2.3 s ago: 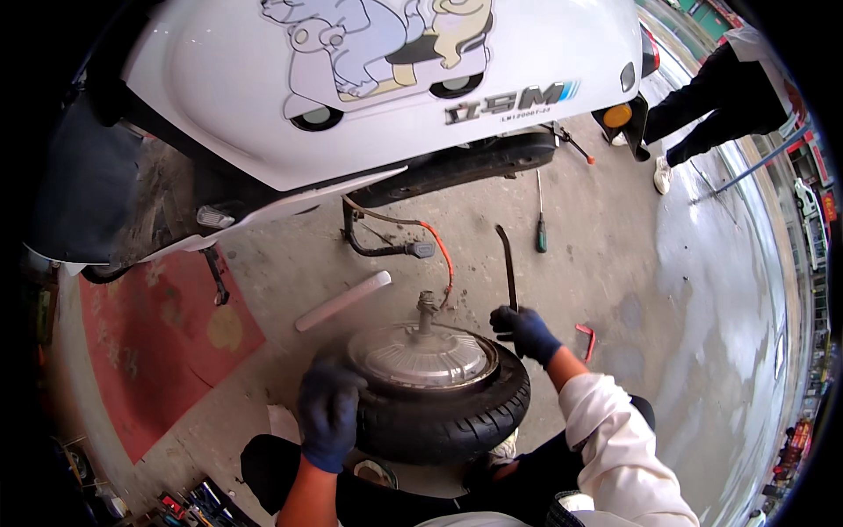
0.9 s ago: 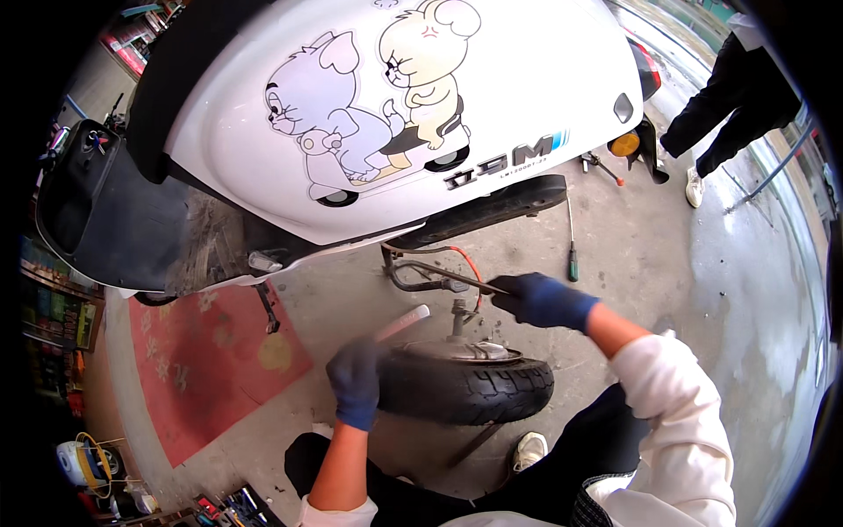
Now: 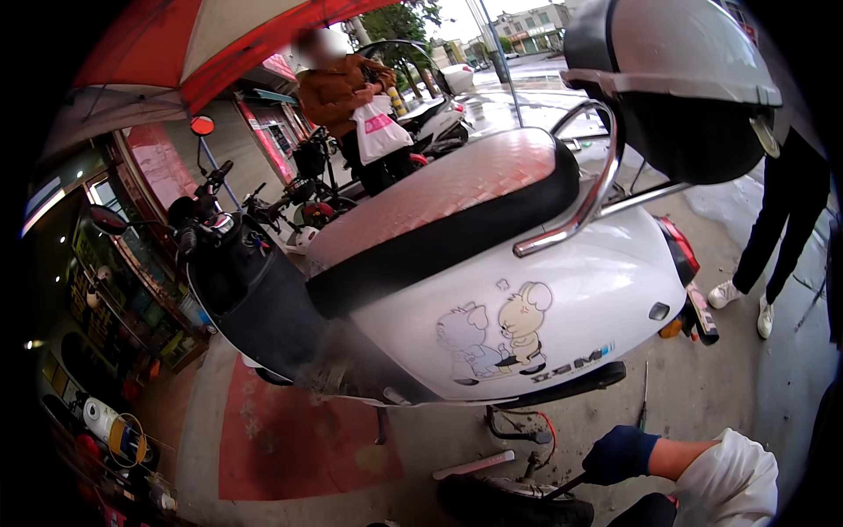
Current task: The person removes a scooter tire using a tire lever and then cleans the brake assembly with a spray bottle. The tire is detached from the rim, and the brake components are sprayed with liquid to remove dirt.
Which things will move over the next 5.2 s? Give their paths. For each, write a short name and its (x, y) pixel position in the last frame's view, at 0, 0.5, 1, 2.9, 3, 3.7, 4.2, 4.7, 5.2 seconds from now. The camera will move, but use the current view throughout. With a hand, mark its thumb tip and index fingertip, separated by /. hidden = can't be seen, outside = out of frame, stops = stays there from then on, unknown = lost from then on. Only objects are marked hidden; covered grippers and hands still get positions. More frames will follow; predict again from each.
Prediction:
black rubber tire: (507, 507) (483, 491) (487, 494) (531, 504) (532, 491) (547, 474) (551, 466) (553, 479) (538, 485)
metal wheel rim with brake assembly: (523, 487) (519, 485) (528, 490) (536, 467) (536, 455) (550, 438) (540, 456) (550, 442) hidden
curved steel tire lever: (564, 489) (552, 478) (554, 498) (551, 508) (552, 495) (559, 480) (566, 465) (572, 490) hidden
left hand: (501, 518)/(519, 507) (517, 511)/(539, 499) (521, 518)/(547, 506) (517, 489)/(523, 480) (523, 457)/(527, 447) (555, 442)/(551, 442) (555, 427)/(548, 427) (552, 458)/(546, 455) (539, 481)/(533, 478)
right hand: (590, 477)/(600, 472) (565, 466)/(577, 450) (580, 491)/(585, 488) outside/(560, 523) outside/(563, 512) (557, 523)/(568, 502) (563, 501)/(572, 484) outside/(594, 504) (578, 519)/(577, 521)

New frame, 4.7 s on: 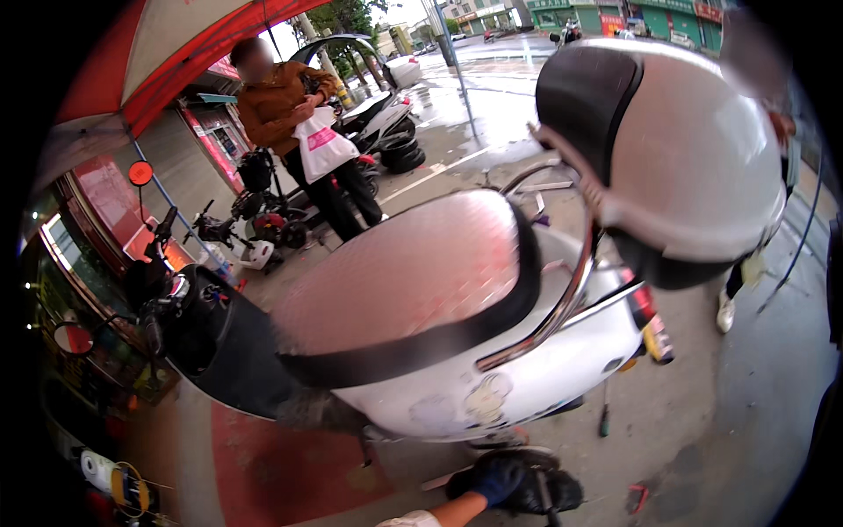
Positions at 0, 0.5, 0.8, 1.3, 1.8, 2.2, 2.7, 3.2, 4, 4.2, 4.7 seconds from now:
black rubber tire: (527, 489) (515, 494) (527, 499) (515, 504) (502, 508) (501, 521) (508, 514) (519, 515) (528, 515) (530, 514) (523, 519)
metal wheel rim with brake assembly: (520, 458) hidden hidden hidden (506, 472) (516, 493) (520, 481) (525, 483) (529, 486) (535, 481) (527, 451)
curved steel tire lever: (545, 495) hidden hidden hidden (521, 526) outside outside outside (545, 519) (538, 516) (544, 524)
left hand: (524, 472)/(518, 469) (515, 490)/(510, 488) (516, 483)/(510, 483) (507, 481)/(501, 479) (498, 494)/(494, 490) (516, 520)/(510, 521) (535, 520)/(522, 517) (531, 511)/(522, 513) (526, 512)/(516, 515) (525, 504)/(522, 503) (504, 503)/(494, 504)
right hand: (559, 526)/(566, 506) (552, 522)/(553, 522) (545, 515)/(544, 512) outside outside outside outside outside outside outside/(551, 521) outside

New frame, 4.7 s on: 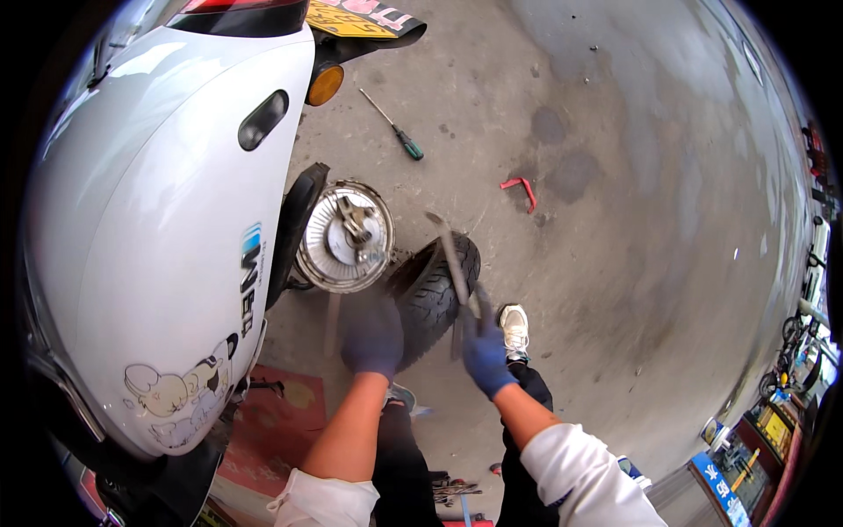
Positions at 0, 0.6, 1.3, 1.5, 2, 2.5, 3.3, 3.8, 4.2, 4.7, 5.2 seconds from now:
black rubber tire: (424, 296) (438, 333) (506, 286) (599, 272) (687, 327) (710, 193) outside outside outside hidden hidden
curved steel tire lever: (456, 270) (537, 240) stops
left hand: (386, 302)/(381, 308) (439, 385)/(423, 373) (270, 468)/(390, 429) outside/(458, 514) (292, 456)/(333, 467) (310, 319)/(336, 331) (576, 227)/(600, 238) outside outside unknown
right hand: (466, 311)/(477, 285) (462, 362)/(485, 350) (548, 339)/(580, 319) (637, 339)/(667, 316) (708, 383)/(718, 345) (767, 229)/(776, 202) unknown

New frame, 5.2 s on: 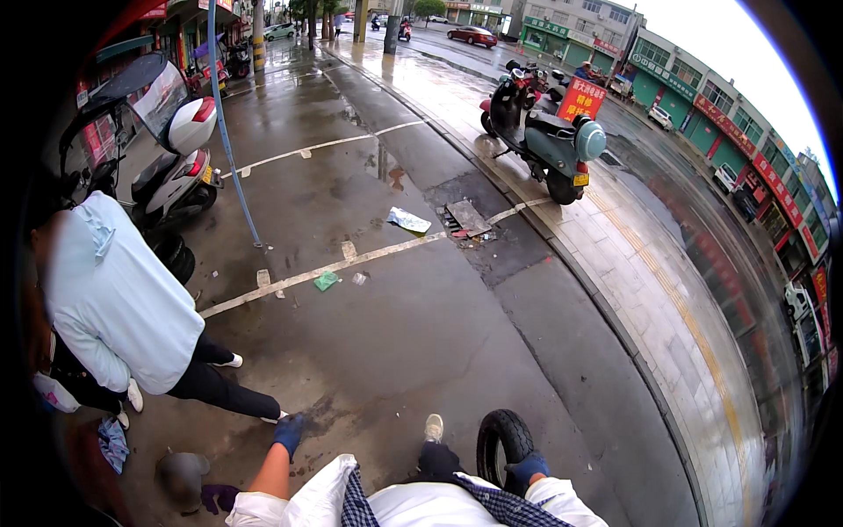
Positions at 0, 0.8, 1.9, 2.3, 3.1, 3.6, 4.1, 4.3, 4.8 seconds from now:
black rubber tire: (506, 452) (487, 303) (461, 214) stops
translucent pump spray bottle: (178, 470) (178, 470) (178, 470) (178, 470) (178, 470) (178, 470) (178, 470) (178, 470) (204, 497)
left hand: (299, 415)/(301, 421) (300, 339)/(303, 348) (444, 459)/(448, 463) outside outside unknown
right hand: (507, 467)/(530, 455) (485, 264)/(500, 257) (387, 311)/(386, 308) (394, 327)/(399, 322) outside unknown

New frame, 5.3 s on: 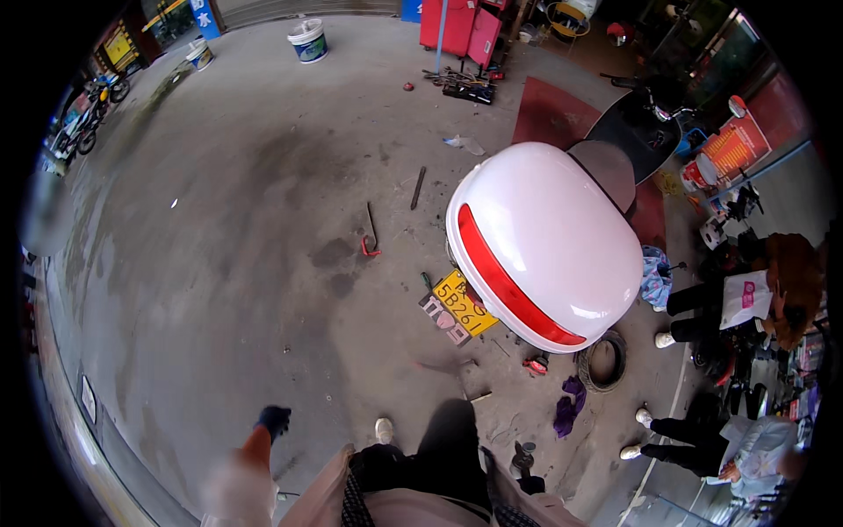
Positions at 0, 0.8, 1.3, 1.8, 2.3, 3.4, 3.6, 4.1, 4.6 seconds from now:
metal wheel rim with brake assembly: (468, 250) (468, 250) (468, 250) (468, 250) (468, 250) (467, 253) (467, 254) (466, 252) (443, 240)
translucent pump spray bottle: (523, 461) (399, 322) (346, 269) (332, 208) (323, 233) stops
green-handled screwdriver: (427, 281) (427, 281) (427, 281) (427, 281) (427, 281) (378, 268) stops
left hand: (289, 409)/(288, 418) (211, 226)/(210, 232) (404, 76)/(407, 78) (475, 113)/(482, 114) (498, 209)/(503, 211) (486, 230)/(492, 240) (486, 231)/(493, 242) (485, 230)/(494, 243) (450, 218)/(464, 226)
right hand: (508, 475)/(515, 470) (380, 348)/(393, 345) (333, 262)/(328, 276) (323, 198)/(314, 208) (324, 222)/(322, 223) (376, 248)/(370, 251) (386, 250)/(379, 257) (461, 244)/(456, 248) (419, 231)/(415, 234)

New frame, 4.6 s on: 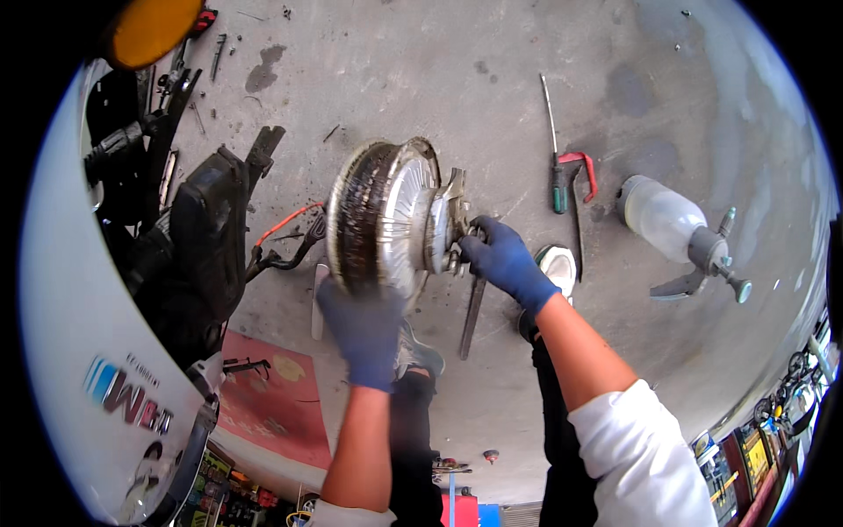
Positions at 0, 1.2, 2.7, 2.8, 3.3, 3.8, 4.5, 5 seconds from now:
metal wheel rim with brake assembly: (391, 224) (400, 208) (425, 216) (425, 218) (421, 214) (418, 222) (404, 231) (421, 220)
translucent pump spray bottle: (672, 227) (640, 335) (497, 439) (502, 435) (512, 415) (559, 342) (643, 310) (649, 316)
left hand: (383, 289)/(339, 273) (354, 249)/(375, 240) (382, 267)/(413, 262) (387, 275)/(414, 268) (389, 264)/(419, 263) (401, 279)/(412, 265) (383, 282)/(394, 276) (397, 273)/(404, 266)
right hand: (464, 240)/(470, 231) (655, 380)/(642, 390) (502, 479)/(509, 466) (505, 477)/(511, 463) (510, 468)/(507, 448) (572, 390)/(582, 374) (656, 370)/(667, 352) (688, 359)/(687, 359)

